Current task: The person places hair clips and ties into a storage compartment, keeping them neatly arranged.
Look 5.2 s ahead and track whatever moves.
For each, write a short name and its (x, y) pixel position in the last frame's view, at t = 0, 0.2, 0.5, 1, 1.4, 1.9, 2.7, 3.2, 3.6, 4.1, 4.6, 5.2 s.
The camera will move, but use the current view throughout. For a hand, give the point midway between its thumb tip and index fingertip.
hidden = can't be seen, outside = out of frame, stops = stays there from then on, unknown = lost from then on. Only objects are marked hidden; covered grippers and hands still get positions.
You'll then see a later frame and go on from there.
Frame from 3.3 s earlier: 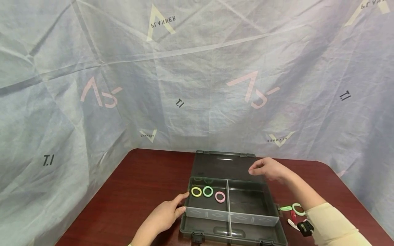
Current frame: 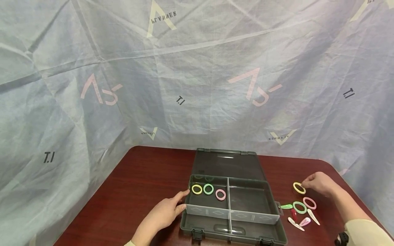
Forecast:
yellow hair tie: hidden (297, 186) (290, 183) (281, 180) (270, 178) (258, 176) (237, 178) (227, 180) (220, 181) (211, 185) (205, 190) (200, 195)

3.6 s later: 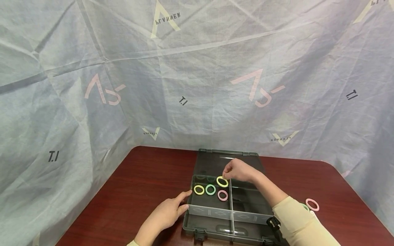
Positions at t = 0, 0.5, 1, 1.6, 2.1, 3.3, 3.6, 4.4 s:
yellow hair tie: (222, 182) (213, 186) (207, 190) (202, 195) (199, 200) stops
right hand: (226, 178) (218, 182) (211, 186) (206, 192) (203, 197) (205, 189) (212, 180) (242, 170)

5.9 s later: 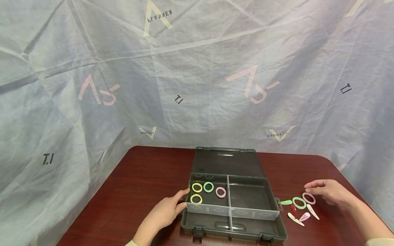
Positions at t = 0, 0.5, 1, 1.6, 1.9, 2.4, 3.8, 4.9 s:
pink hair tie: (309, 198) (309, 198) (309, 199) (310, 197) (309, 190) (292, 179) (239, 176) (219, 178)
right hand: (308, 191) (309, 196) (309, 196) (309, 194) (308, 186) (290, 176) (238, 172) (219, 175)

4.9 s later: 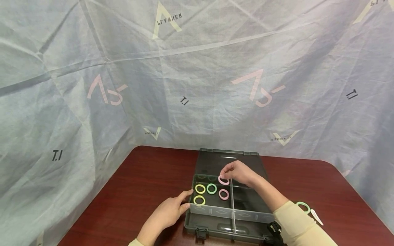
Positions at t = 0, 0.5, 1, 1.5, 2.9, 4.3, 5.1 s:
pink hair tie: (223, 180) (219, 184) (218, 188) (216, 194) (216, 200) stops
right hand: (223, 177) (218, 181) (216, 185) (215, 191) (215, 194) (264, 177) (306, 199)

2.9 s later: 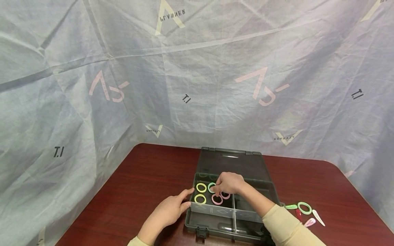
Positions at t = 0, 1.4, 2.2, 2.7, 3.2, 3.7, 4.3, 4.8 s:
green hair tie: (305, 208) (305, 208) (305, 208) (308, 208) (306, 199) (291, 187) (259, 185) (238, 187)
right hand: (217, 193) (266, 177) (308, 199) (310, 205) (308, 197) (292, 184) (261, 180) (240, 182)

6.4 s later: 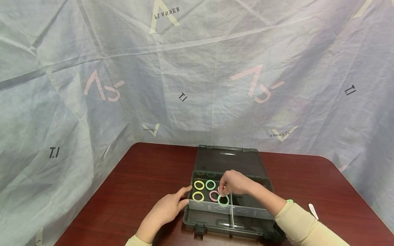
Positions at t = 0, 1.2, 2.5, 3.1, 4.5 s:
green hair clip: (289, 201) (289, 201) (289, 201) (288, 201) (283, 184)
right hand: (225, 195) (226, 195) (278, 190) (292, 202) (289, 187)

